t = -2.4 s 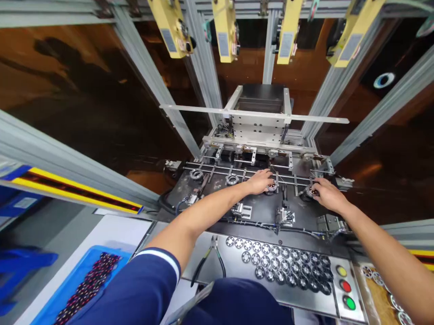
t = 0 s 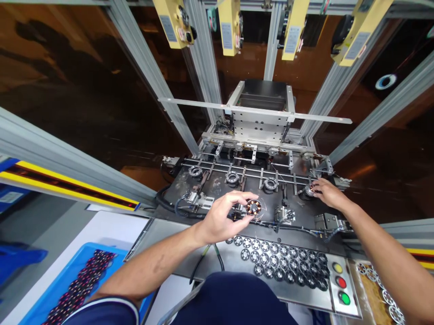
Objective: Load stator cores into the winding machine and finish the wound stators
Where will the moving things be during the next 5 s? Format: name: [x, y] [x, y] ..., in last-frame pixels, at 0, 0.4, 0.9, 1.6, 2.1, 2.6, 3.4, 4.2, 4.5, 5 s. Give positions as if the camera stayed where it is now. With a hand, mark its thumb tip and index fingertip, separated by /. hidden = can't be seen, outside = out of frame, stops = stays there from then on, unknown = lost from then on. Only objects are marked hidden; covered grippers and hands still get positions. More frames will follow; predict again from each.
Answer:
copper-wound stator: [254, 208] [225, 211] [159, 257] [186, 252] stops
copper-wound stator: [236, 212] [196, 238] [161, 260] [172, 247] stops
bare stator core: [229, 240] [229, 240] [229, 240] [228, 237] [203, 254] [175, 270] [176, 211] [197, 169] [198, 168] [194, 169]
left hand: [251, 215]/[246, 207] [228, 220]/[214, 206] [164, 260]/[158, 251] [166, 271]/[160, 259] [184, 267]/[195, 253] [156, 284]/[176, 260] [155, 249]/[160, 234] [164, 241]/[157, 234] [164, 241]/[158, 233] [162, 248]/[155, 236]
right hand: [310, 193]/[310, 189] [310, 190]/[312, 188] [256, 225]/[244, 212] [227, 244]/[225, 240] [201, 262]/[195, 255] [181, 277]/[163, 275] [174, 213]/[179, 219] [193, 171]/[195, 168] [194, 172]/[196, 169] [204, 175]/[194, 170]

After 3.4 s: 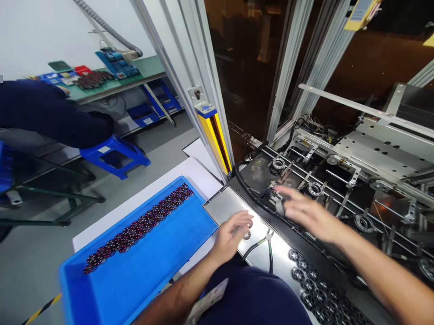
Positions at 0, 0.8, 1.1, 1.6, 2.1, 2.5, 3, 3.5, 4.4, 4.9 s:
bare stator core: [280, 207] [277, 164] stops
bare stator core: hidden hidden hidden hidden [289, 255] [298, 273] [308, 291] [317, 232] [309, 188] [311, 189]
bare stator core: hidden hidden hidden hidden hidden hidden hidden [307, 282] [291, 266] [291, 254]
left hand: [246, 226]/[247, 212] [236, 214]/[231, 204] [236, 214]/[232, 204] [239, 223]/[236, 208] [286, 266]/[296, 263] [295, 278]/[294, 266] [310, 311]/[313, 283] [294, 273]/[299, 256] [290, 279]/[290, 268] [289, 263]/[290, 253]
right hand: [284, 210]/[282, 217] [274, 164]/[275, 162] [273, 165]/[275, 163] [286, 174]/[277, 165] [288, 176]/[286, 157] [307, 291]/[307, 271] [325, 308]/[310, 302] [328, 238]/[316, 242] [308, 190]/[307, 187] [319, 193]/[313, 188]

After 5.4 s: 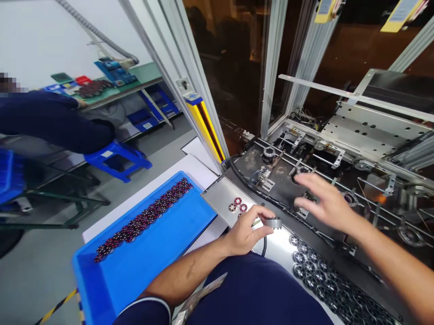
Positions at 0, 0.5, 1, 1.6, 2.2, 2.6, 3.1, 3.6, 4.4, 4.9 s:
bare stator core: [273, 223] [297, 262] [329, 265] [342, 199] [343, 198] [343, 199] [347, 200] stops
bare stator core: hidden hidden hidden [296, 269] [293, 255] [294, 241] [325, 286] [328, 307] [416, 238] [406, 237]
left hand: [271, 231]/[270, 217] [298, 275]/[302, 256] [305, 284]/[307, 256] [286, 283]/[290, 271] [289, 266]/[290, 258] [286, 244]/[287, 234] [312, 294]/[306, 258] [307, 311]/[322, 299] [261, 231]/[257, 217] [262, 234]/[259, 221]
right hand: [296, 199]/[293, 179] [309, 271]/[295, 258] [345, 268]/[329, 275] [348, 201]/[344, 205] [346, 201]/[341, 203] [366, 215]/[343, 200] [316, 284]/[321, 273] [324, 311]/[306, 297] [408, 235]/[405, 233] [400, 234]/[399, 226]

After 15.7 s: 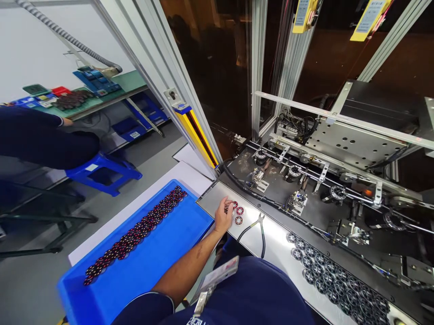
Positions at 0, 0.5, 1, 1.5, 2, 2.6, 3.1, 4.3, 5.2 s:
left hand: [233, 203]/[230, 198] [231, 203]/[229, 197] [214, 190]/[219, 189] [244, 166]/[245, 160] [257, 166]/[263, 155] [255, 166]/[263, 155] [273, 161]/[273, 155] [284, 186]/[299, 174] [325, 204]/[340, 197]

